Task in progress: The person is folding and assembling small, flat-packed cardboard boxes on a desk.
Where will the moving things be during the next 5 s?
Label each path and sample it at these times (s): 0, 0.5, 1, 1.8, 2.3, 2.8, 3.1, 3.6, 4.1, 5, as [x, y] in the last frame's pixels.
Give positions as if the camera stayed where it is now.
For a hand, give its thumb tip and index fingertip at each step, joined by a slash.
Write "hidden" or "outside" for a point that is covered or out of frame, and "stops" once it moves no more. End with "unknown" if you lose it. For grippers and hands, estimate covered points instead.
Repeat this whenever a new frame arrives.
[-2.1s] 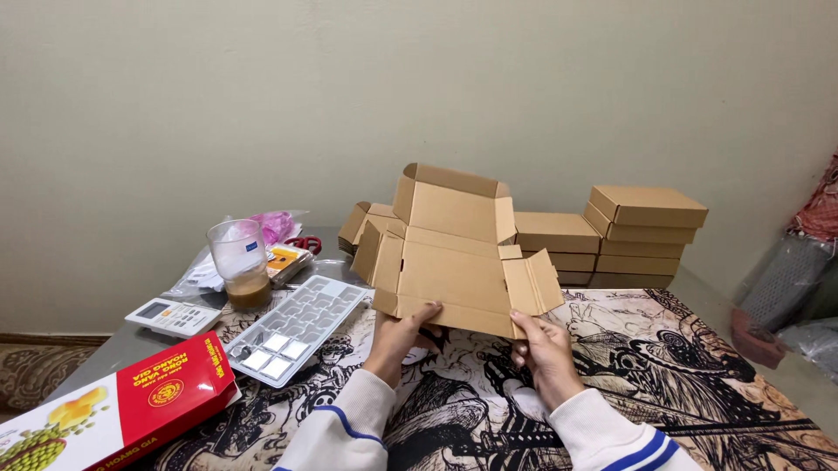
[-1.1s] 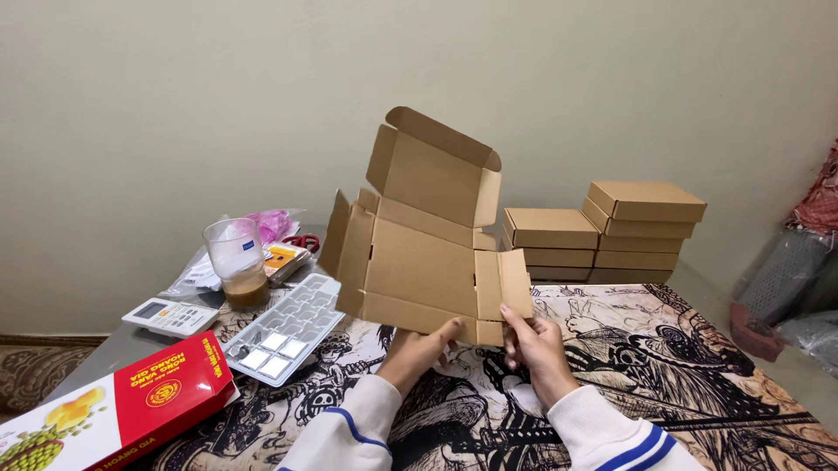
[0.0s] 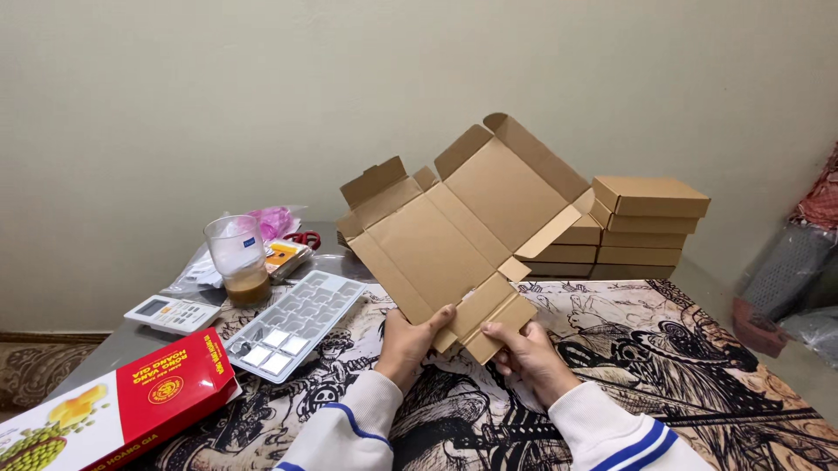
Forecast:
unfolded brown cardboard box blank: [461, 233] [466, 244] [475, 248] [501, 261] [502, 259] [483, 264] [480, 264] [497, 256] [491, 243] [435, 236]
left hand: [453, 305]/[443, 299] [451, 301]/[437, 303] [442, 307]/[431, 296] [454, 322]/[441, 304] [430, 283]/[423, 292] [459, 308]/[451, 302] [459, 307]/[453, 304] [461, 308]/[458, 291] [527, 359]/[515, 329] [451, 286]/[436, 286]
right hand: [484, 326]/[494, 328] [491, 312]/[492, 321] [491, 317]/[492, 333] [493, 316]/[500, 308] [514, 304]/[515, 312] [520, 290]/[520, 309] [547, 284]/[523, 300] [526, 300]/[539, 312] [501, 332]/[527, 321] [487, 287]/[495, 300]

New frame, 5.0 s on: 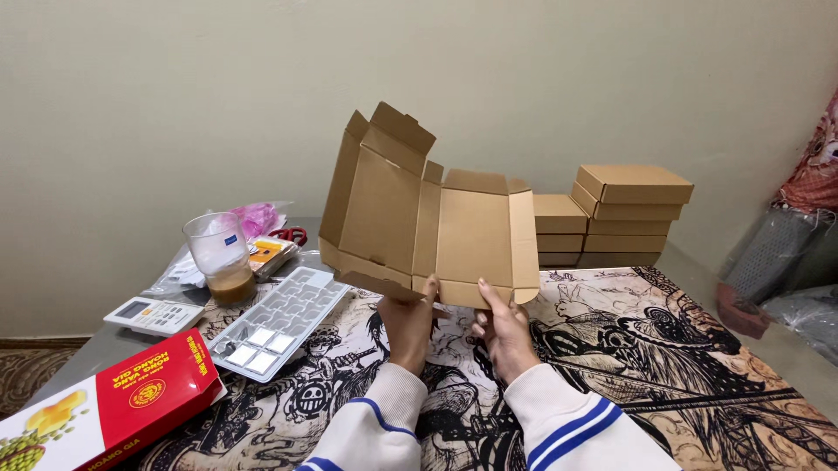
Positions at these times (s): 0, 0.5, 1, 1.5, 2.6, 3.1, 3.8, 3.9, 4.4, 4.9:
unfolded brown cardboard box blank: [422, 228] [402, 228] [399, 229] [408, 210] [433, 209] [443, 205] [456, 206] [460, 204] [445, 209] [426, 208]
left hand: [438, 277]/[423, 278] [431, 281]/[412, 278] [450, 286]/[430, 284] [435, 277]/[436, 300] [467, 296]/[454, 289] [447, 295]/[438, 281] [447, 289]/[433, 275] [444, 287]/[427, 272] [434, 278]/[416, 275] [434, 276]/[430, 272]
right hand: [475, 277]/[483, 290] [481, 275]/[488, 300] [483, 280]/[486, 298] [456, 301]/[461, 312] [470, 282]/[482, 296] [481, 278]/[494, 292] [492, 276]/[503, 289] [492, 274]/[503, 286] [502, 277]/[507, 290] [482, 284]/[482, 299]

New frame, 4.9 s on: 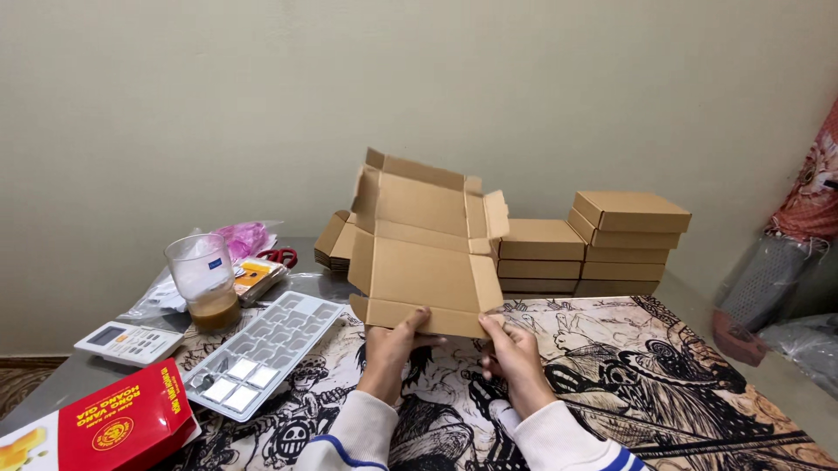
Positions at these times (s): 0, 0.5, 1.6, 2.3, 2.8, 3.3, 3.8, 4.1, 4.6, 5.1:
unfolded brown cardboard box blank: [422, 237] [407, 231] [479, 246] [493, 250] [494, 253] [494, 263] [495, 263] [495, 264] [472, 250] [463, 247]
left hand: [429, 310]/[425, 305] [433, 309]/[430, 306] [450, 316]/[449, 319] [460, 328]/[459, 335] [461, 331]/[458, 336] [453, 328]/[449, 325] [441, 321]/[441, 328] [438, 315]/[437, 322] [440, 315]/[431, 308] [430, 310]/[427, 313]
right hand: [479, 318]/[479, 334] [468, 322]/[465, 334] [483, 316]/[503, 323] [493, 311]/[506, 330] [502, 311]/[505, 319] [512, 308]/[522, 320] [509, 309]/[513, 327] [517, 306]/[518, 307] [492, 302]/[506, 317] [508, 306]/[512, 325]

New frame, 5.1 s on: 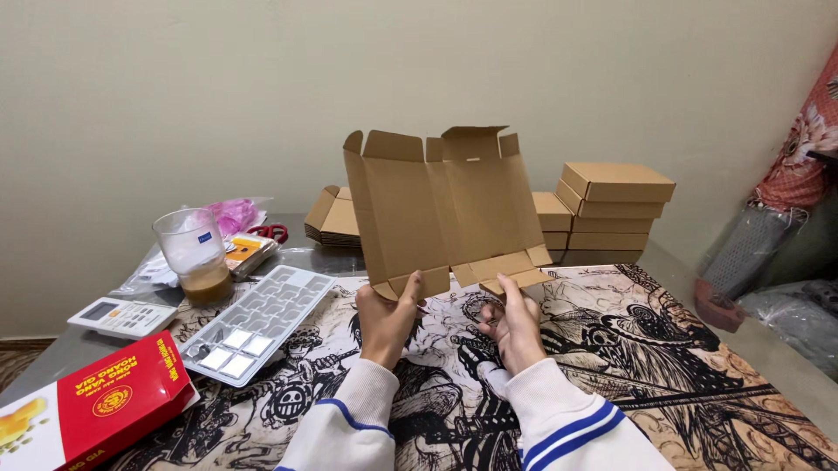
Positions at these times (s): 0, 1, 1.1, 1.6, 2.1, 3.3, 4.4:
unfolded brown cardboard box blank: [450, 213] [417, 234] [417, 235] [412, 241] [404, 220] [397, 218] [419, 231]
right hand: [494, 270]/[499, 290] [449, 286]/[463, 290] [449, 289]/[462, 294] [443, 296]/[458, 301] [470, 283]/[480, 291] [471, 280]/[475, 290] [483, 276]/[496, 276]

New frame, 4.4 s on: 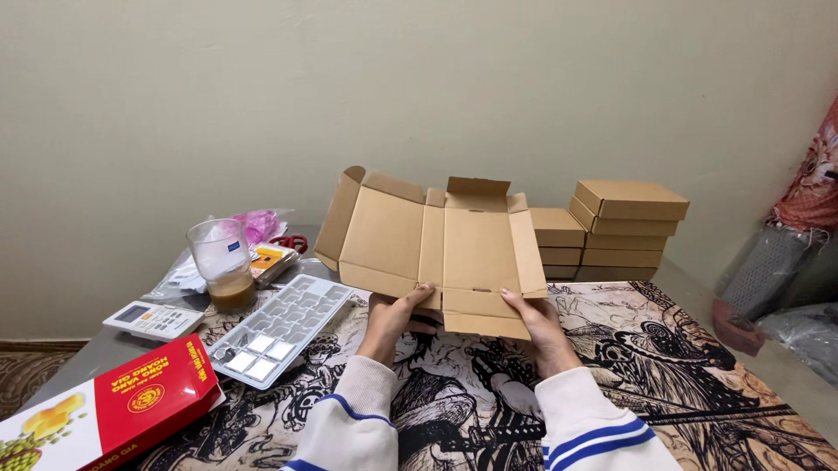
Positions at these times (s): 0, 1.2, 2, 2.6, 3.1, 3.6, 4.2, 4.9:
unfolded brown cardboard box blank: [436, 245] [416, 247] [412, 244] [411, 245] [420, 251] [465, 218] [483, 221] [479, 207]
left hand: [435, 289]/[422, 292] [455, 306]/[434, 292] [449, 302]/[428, 294] [431, 311]/[419, 299] [423, 306]/[407, 291] [465, 284]/[468, 293] [450, 295]/[449, 299] [455, 292]/[451, 301]
right hand: [498, 289]/[510, 289] [474, 298]/[491, 290] [485, 295]/[492, 306] [494, 294]/[495, 300] [492, 310]/[501, 312] [496, 288]/[505, 294] [493, 291]/[504, 299] [503, 284]/[518, 299]

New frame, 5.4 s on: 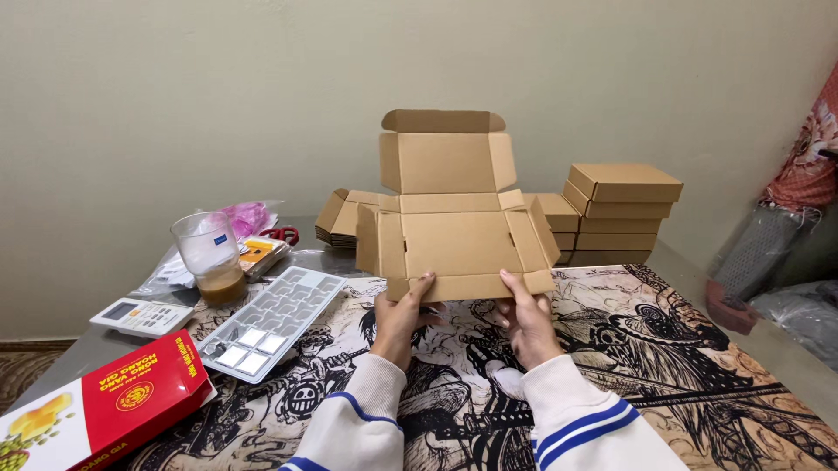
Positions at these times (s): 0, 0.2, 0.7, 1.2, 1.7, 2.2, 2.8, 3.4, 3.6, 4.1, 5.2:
unfolded brown cardboard box blank: [452, 205] [446, 204] [439, 205] [433, 200] [418, 202] [390, 204] [414, 188] [455, 197] [483, 214] [473, 227] [459, 247]
left hand: [434, 273]/[429, 283] [422, 269]/[414, 279] [430, 277]/[410, 283] [440, 265]/[412, 277] [425, 275]/[399, 272] [451, 290]/[434, 300] [437, 290]/[426, 277] [476, 313]/[472, 317] [466, 308]/[465, 318] [464, 289]/[460, 291] [360, 242]/[411, 264]
right hand: [501, 270]/[515, 282] [497, 266]/[506, 275] [493, 271]/[501, 279] [492, 274]/[498, 289] [489, 277]/[492, 290] [463, 289]/[467, 300] [457, 291]/[458, 277] [471, 280]/[470, 279] [475, 274]/[475, 281] [509, 262]/[497, 283] [513, 279]/[512, 292]

